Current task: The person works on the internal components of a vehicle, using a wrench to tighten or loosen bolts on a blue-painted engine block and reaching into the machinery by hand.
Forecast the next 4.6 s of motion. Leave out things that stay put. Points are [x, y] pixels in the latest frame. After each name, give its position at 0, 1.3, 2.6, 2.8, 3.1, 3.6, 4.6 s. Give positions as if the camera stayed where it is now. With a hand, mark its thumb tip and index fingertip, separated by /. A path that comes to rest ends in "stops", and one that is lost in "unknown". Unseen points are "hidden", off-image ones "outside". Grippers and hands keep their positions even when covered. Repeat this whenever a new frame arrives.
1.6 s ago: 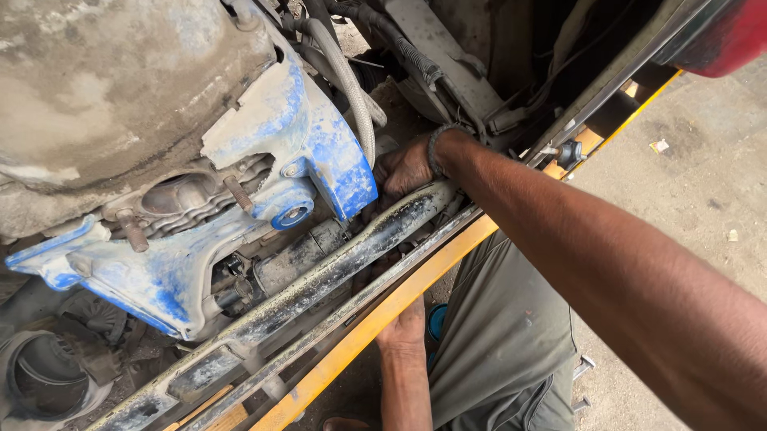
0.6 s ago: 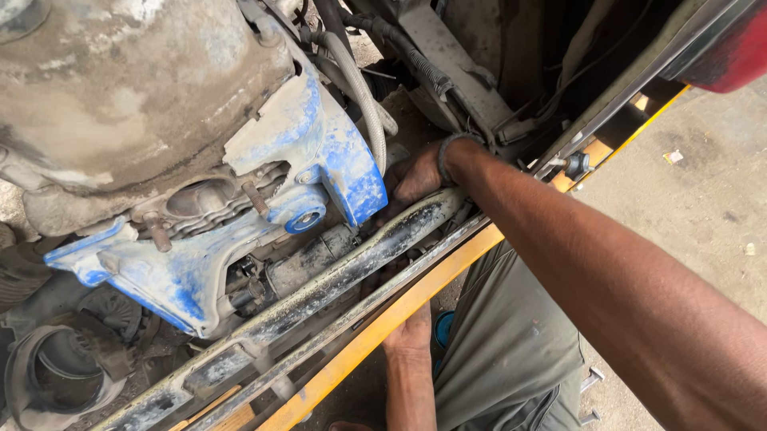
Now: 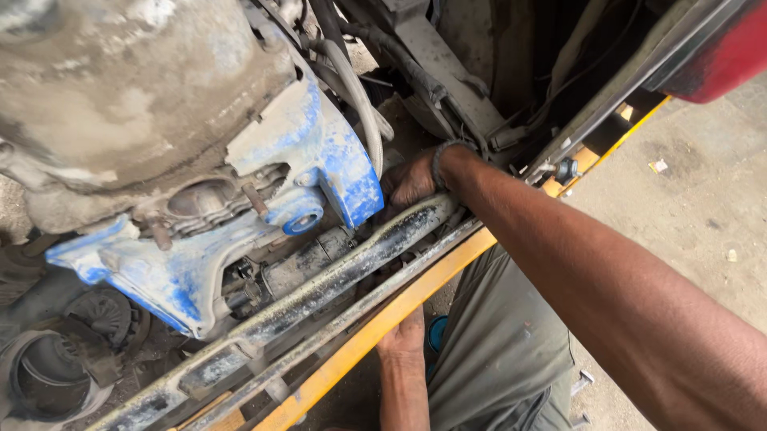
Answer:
left hand: [370, 288]/[385, 271] [369, 287]/[383, 270] [367, 292]/[383, 276] [372, 293]/[388, 276] [370, 294]/[383, 279] [420, 328]/[420, 304] [352, 283]/[343, 239]
right hand: [390, 221]/[388, 227] [383, 231]/[381, 236] [370, 229]/[374, 234] [369, 239]/[376, 239] [381, 230]/[382, 234] [413, 202]/[411, 178] [389, 235]/[383, 214]

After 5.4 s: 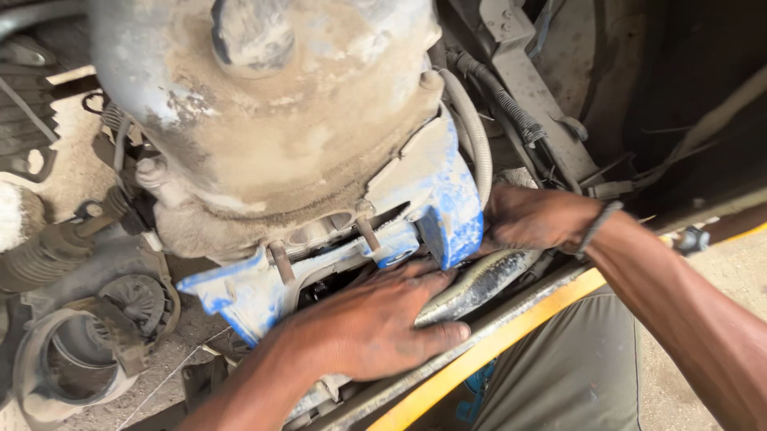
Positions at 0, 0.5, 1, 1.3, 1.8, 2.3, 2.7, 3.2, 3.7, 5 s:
left hand: [463, 328]/[439, 273] [485, 333]/[444, 269] [514, 326]/[456, 305] [515, 337]/[475, 299] [514, 327]/[464, 284] [500, 320]/[439, 294] [499, 320]/[431, 295] [499, 316]/[435, 296] [501, 317]/[432, 301] [508, 319]/[451, 296]
right hand: [484, 252]/[459, 230] [479, 250]/[477, 255] [476, 253]/[475, 242] [472, 252]/[472, 252] [477, 249]/[475, 254] [481, 243]/[485, 250] [480, 250]/[477, 257] [480, 250]/[472, 248] [476, 247]/[473, 252] [471, 245]/[483, 259]

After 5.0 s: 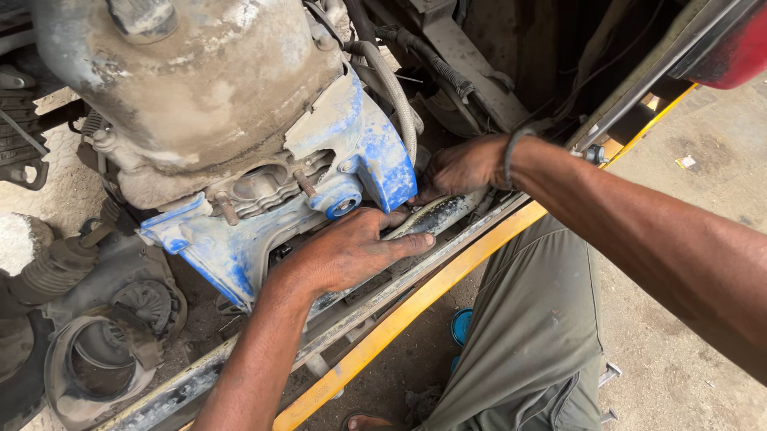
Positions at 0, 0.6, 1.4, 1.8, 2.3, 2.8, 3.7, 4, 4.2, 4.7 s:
left hand: [432, 245]/[397, 243] [431, 239]/[405, 247] [432, 235]/[405, 253] [432, 240]/[409, 248] [432, 224]/[399, 233] [428, 222]/[401, 255] [424, 218]/[397, 255] [428, 218]/[395, 260] [423, 213]/[394, 257] [418, 220]/[397, 246]
right hand: [414, 199]/[432, 213] [426, 199]/[438, 207] [418, 197]/[425, 209] [421, 188]/[427, 192] [418, 191]/[427, 183] [410, 194]/[423, 203] [413, 195]/[421, 201] [415, 199]/[426, 204] stops

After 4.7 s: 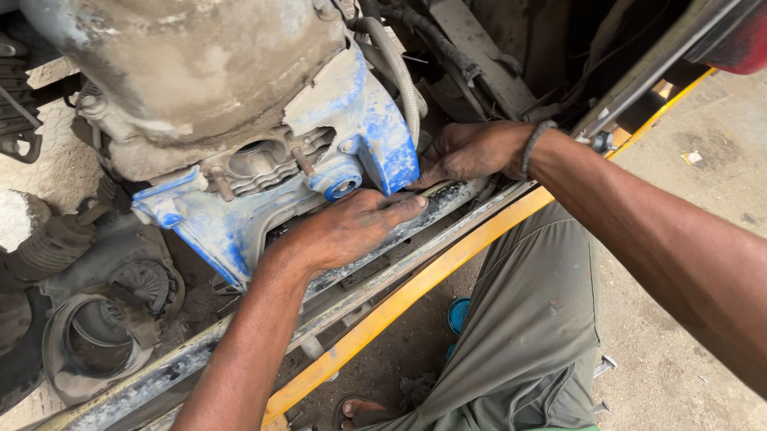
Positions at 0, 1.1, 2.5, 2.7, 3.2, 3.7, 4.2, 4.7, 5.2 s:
left hand: [422, 205]/[399, 231] [426, 180]/[395, 218] [418, 173]/[401, 200] [417, 171]/[388, 199] [419, 171]/[397, 202] [419, 171]/[396, 203] [422, 175]/[396, 231] [421, 181]/[383, 238] [421, 179]/[396, 208]
right hand: [423, 182]/[433, 188] [438, 177]/[447, 185] [419, 181]/[425, 187] [433, 178]/[436, 188] [422, 177]/[429, 187] [423, 182]/[433, 190] [437, 181]/[444, 185] [440, 177]/[445, 185] [449, 176]/[461, 181]

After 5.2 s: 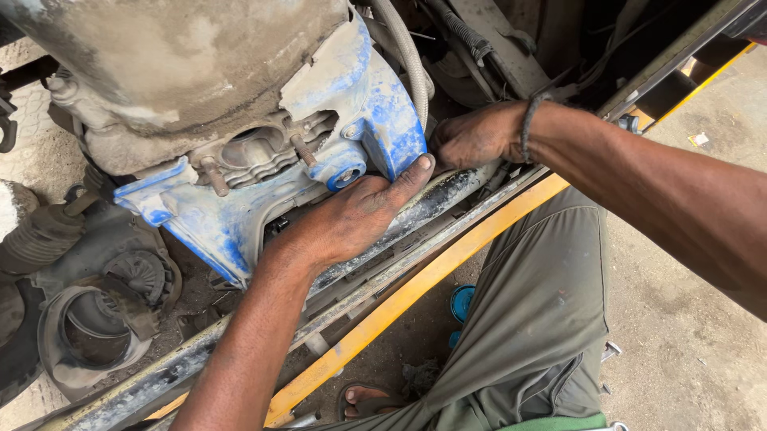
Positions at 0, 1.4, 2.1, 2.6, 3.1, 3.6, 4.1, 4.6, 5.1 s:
long steel ring wrench: hidden hidden hidden hidden [575, 165] [509, 109] [457, 86] [489, 78] [460, 83]
left hand: [423, 168]/[397, 199] [429, 166]/[394, 193] [433, 191]/[394, 238] [441, 190]/[387, 241] [420, 171]/[381, 236] [419, 174]/[368, 240] [421, 179]/[397, 233] [422, 176]/[394, 206] [423, 175]/[391, 219]
right hand: [451, 163]/[463, 169] [433, 163]/[449, 166] [594, 390]/[582, 384] [597, 279]/[586, 278] [507, 161]/[507, 152] [471, 122]/[488, 144] [438, 147]/[460, 142] [456, 145]/[465, 142] [442, 152]/[464, 158]

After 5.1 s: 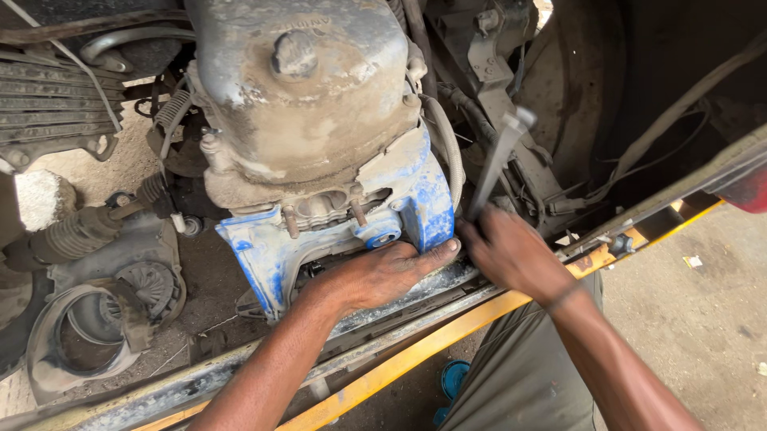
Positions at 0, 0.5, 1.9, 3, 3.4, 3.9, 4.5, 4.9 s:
long steel ring wrench: [489, 177] [507, 189] [523, 212] [518, 207] [467, 168] [511, 197] [468, 165] [523, 202]
left hand: [452, 251]/[410, 279] [452, 251]/[415, 284] [450, 248]/[409, 272] [451, 248]/[414, 280] [451, 247]/[413, 275] [453, 244]/[414, 269] [446, 243]/[411, 262] [451, 244]/[407, 262]
right hand: [465, 231]/[481, 238] [470, 229]/[482, 238] [468, 242]/[474, 246] [463, 238]/[478, 246] [454, 224]/[467, 216] [465, 230]/[477, 238] [462, 214]/[471, 215] [472, 232]/[486, 251]

